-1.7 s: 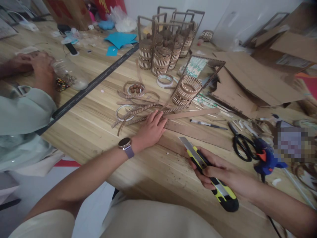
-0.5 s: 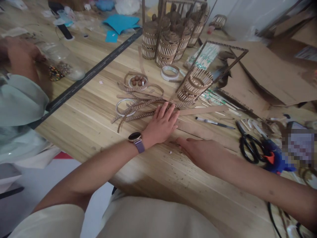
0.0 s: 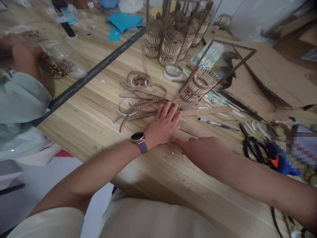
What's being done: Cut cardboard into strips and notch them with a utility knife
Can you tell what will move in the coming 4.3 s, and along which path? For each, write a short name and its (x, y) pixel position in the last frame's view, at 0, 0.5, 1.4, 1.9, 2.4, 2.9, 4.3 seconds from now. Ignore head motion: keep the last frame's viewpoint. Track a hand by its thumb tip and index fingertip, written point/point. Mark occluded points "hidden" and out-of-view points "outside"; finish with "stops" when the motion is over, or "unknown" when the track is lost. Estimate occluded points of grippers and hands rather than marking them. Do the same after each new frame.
left hand: (178, 126)/(180, 113) (177, 126)/(181, 113) (173, 124)/(182, 113) (166, 125)/(182, 113) (168, 124)/(182, 114) (181, 130)/(183, 116) (179, 130)/(182, 117)
right hand: (195, 148)/(178, 145) (190, 150)/(175, 147) (198, 151)/(181, 148) (199, 152)/(182, 148) (206, 155)/(185, 148) (198, 150)/(184, 147) (215, 159)/(194, 151)

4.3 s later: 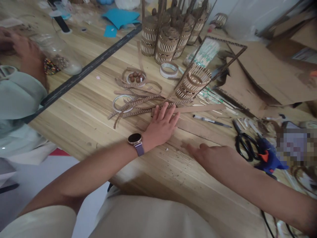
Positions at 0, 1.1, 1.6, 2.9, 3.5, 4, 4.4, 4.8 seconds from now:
yellow and black utility knife: hidden hidden hidden (214, 177) (210, 174) (211, 165) (213, 159) (191, 150)
left hand: (174, 127)/(177, 114) (179, 130)/(180, 116) (179, 130)/(180, 115) (182, 143)/(174, 150) (177, 142)/(169, 150) (170, 124)/(171, 128) (176, 131)/(177, 115) (181, 129)/(182, 113)
right hand: (208, 154)/(188, 147) (201, 151)/(184, 149) (202, 153)/(185, 150) (198, 164)/(204, 175) (199, 168)/(192, 168) (203, 161)/(191, 152) (197, 151)/(197, 154) (191, 153)/(190, 154)

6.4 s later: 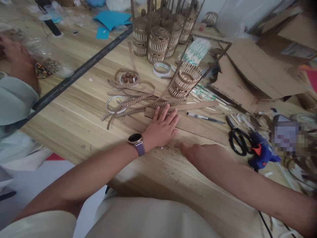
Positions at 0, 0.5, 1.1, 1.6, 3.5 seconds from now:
right hand: (199, 153)/(185, 150) (203, 155)/(188, 152) (202, 154)/(183, 147) (211, 158)/(190, 152) (223, 172)/(221, 172)

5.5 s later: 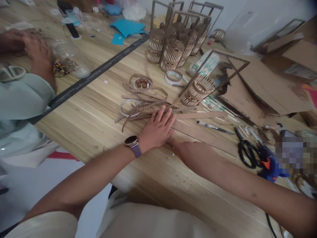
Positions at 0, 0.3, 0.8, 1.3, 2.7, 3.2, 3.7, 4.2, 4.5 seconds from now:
yellow and black utility knife: hidden hidden hidden hidden hidden (246, 176) (239, 181) (230, 187) (202, 159)
flat brown cardboard strip: (170, 141) (170, 141) (170, 141) (170, 141) (170, 141) (191, 160) (200, 148) (177, 150) (180, 156)

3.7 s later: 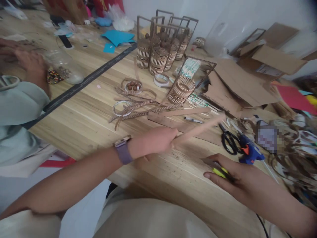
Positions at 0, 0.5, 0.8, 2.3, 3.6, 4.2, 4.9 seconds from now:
yellow and black utility knife: (220, 164) (211, 169) (189, 149) hidden (217, 174) (175, 150) hidden
flat brown cardboard strip: (183, 138) (166, 142) (168, 147) (167, 149) stops
left hand: (171, 144)/(172, 145) (167, 146)/(168, 152) (167, 132)/(166, 133) (174, 136)/(174, 121) stops

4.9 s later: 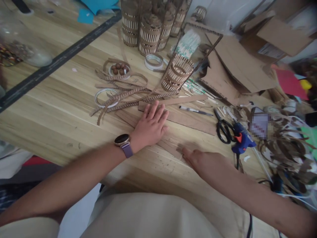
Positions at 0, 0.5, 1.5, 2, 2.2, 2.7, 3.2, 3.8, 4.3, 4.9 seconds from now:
yellow and black utility knife: hidden hidden hidden hidden hidden (190, 132) (209, 141) (209, 141) (209, 141) (202, 139)
flat brown cardboard strip: (161, 142) (161, 142) (161, 142) (161, 142) (161, 142) (158, 138) (157, 146) (156, 152) (155, 149) (156, 148)
left hand: (167, 127)/(167, 112) (167, 128)/(167, 112) (153, 114)/(153, 99) unknown

